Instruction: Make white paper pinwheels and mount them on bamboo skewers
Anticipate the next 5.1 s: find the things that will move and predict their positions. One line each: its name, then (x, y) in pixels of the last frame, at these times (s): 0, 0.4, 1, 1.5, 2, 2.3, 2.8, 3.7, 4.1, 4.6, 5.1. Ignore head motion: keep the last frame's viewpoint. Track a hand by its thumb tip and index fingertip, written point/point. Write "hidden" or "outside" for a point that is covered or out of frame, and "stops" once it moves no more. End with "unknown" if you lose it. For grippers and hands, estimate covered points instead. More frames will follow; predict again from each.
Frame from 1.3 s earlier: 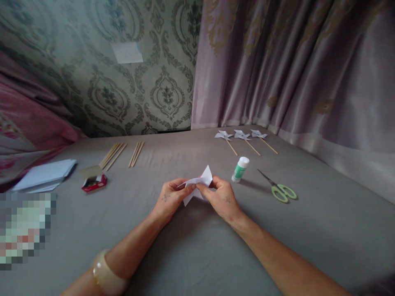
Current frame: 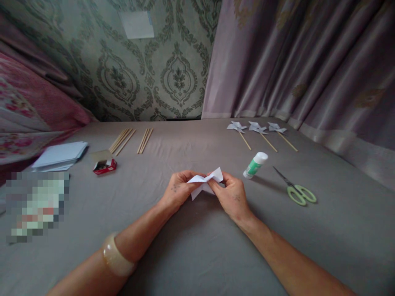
white paper pinwheel: (206, 182) (205, 182) (211, 176) (211, 181) (209, 174) (207, 174) (208, 180) (208, 183) (208, 187) (208, 178) (209, 180)
left hand: (207, 182)/(208, 179) (208, 181)/(206, 179) (210, 180)/(208, 177) (210, 183)/(206, 177) (208, 178)/(208, 170) (206, 178)/(203, 175) (205, 181)/(205, 178) (210, 185)/(209, 183) (208, 186)/(210, 185) (210, 183)/(208, 181) (210, 181)/(208, 176)
right hand: (207, 177)/(206, 176) (206, 177)/(205, 175) (214, 171)/(213, 173) (213, 174)/(212, 177) (217, 170)/(212, 171) (212, 178)/(211, 173) (214, 179)/(210, 176) (215, 183)/(213, 183) (217, 185)/(213, 185) (215, 180)/(212, 181) (211, 180)/(208, 178)

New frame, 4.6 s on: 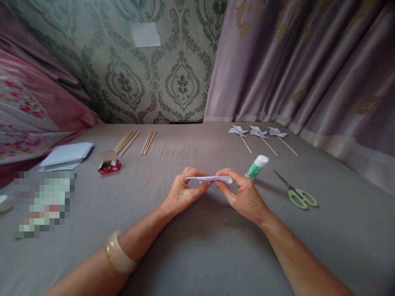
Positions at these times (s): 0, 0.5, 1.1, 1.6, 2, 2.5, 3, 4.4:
white paper pinwheel: (210, 178) (211, 181) (215, 179) (217, 180) (218, 180) (218, 178) (220, 177) (249, 110)
bamboo skewer: (151, 143) (151, 143) (151, 143) (151, 143) (151, 143) (148, 144) (152, 156) (202, 125)
left hand: (212, 183)/(210, 182) (212, 182)/(210, 177) (199, 168)/(198, 177) (158, 160)/(161, 154) (144, 157)/(147, 156) (142, 156)/(145, 156) (146, 176)/(150, 174) (211, 119)/(206, 116)
right hand: (217, 181)/(214, 182) (213, 181)/(210, 179) (215, 178)/(215, 173) (217, 180)/(216, 176) (218, 182)/(217, 176) (218, 180)/(220, 175) (220, 179)/(220, 175) (252, 104)/(242, 113)

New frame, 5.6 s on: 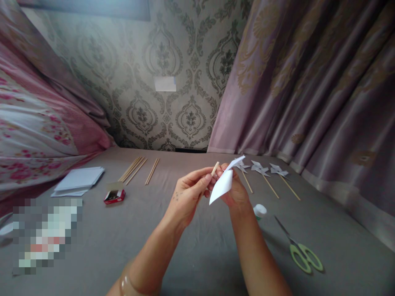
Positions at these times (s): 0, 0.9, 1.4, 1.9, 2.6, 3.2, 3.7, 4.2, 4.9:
white paper pinwheel: (225, 178) (226, 178) (225, 178) (223, 178) (225, 179) (223, 178) (222, 174) (222, 173) (231, 183)
bamboo skewer: (211, 176) (215, 176) (216, 175) (215, 174) (216, 176) (215, 176) (209, 176) (199, 186) (200, 187)
left hand: (215, 176)/(216, 170) (220, 179)/(219, 173) (220, 180)/(218, 173) (218, 178)/(217, 174) (219, 178)/(219, 175) (219, 176)/(217, 176) (214, 175)/(214, 175) (213, 178)/(215, 174) (218, 185)/(223, 177)
right hand: (226, 173)/(224, 173) (227, 175)/(225, 176) (224, 174)/(226, 179) (219, 176)/(222, 168) (221, 174)/(224, 167) (219, 174)/(222, 167) (219, 173)/(220, 166) (219, 171)/(220, 167) (227, 175)/(229, 182)

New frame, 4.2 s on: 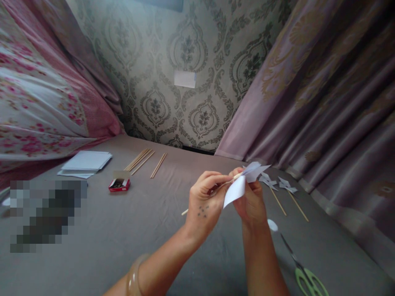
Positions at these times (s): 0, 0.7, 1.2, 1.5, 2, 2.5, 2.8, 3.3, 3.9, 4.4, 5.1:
white paper pinwheel: (242, 180) (253, 194) (235, 169) (235, 168) (231, 163) (227, 166) (219, 158) (222, 159) stops
bamboo skewer: (215, 190) (217, 192) (220, 185) (220, 184) (216, 183) (210, 180) (205, 175) (206, 178) stops
left hand: (233, 184)/(236, 180) (239, 193)/(247, 186) (228, 184)/(228, 172) (218, 193)/(218, 192) (211, 197)/(212, 198) (202, 188)/(204, 188) stops
right hand: (240, 178)/(239, 173) (250, 184)/(249, 191) (235, 172)/(235, 168) (236, 168)/(236, 166) (248, 166)/(246, 164) (260, 180)/(251, 159) (234, 188)/(223, 177) (231, 200)/(220, 191) (236, 182)/(231, 169) (234, 186)/(228, 175) (224, 206)/(213, 198)

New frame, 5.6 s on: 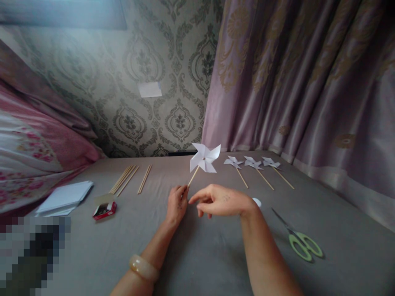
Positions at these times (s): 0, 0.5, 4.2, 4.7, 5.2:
white paper pinwheel: (204, 158) (197, 154) hidden hidden hidden
right hand: (201, 199)/(190, 196) (196, 213)/(189, 218) unknown

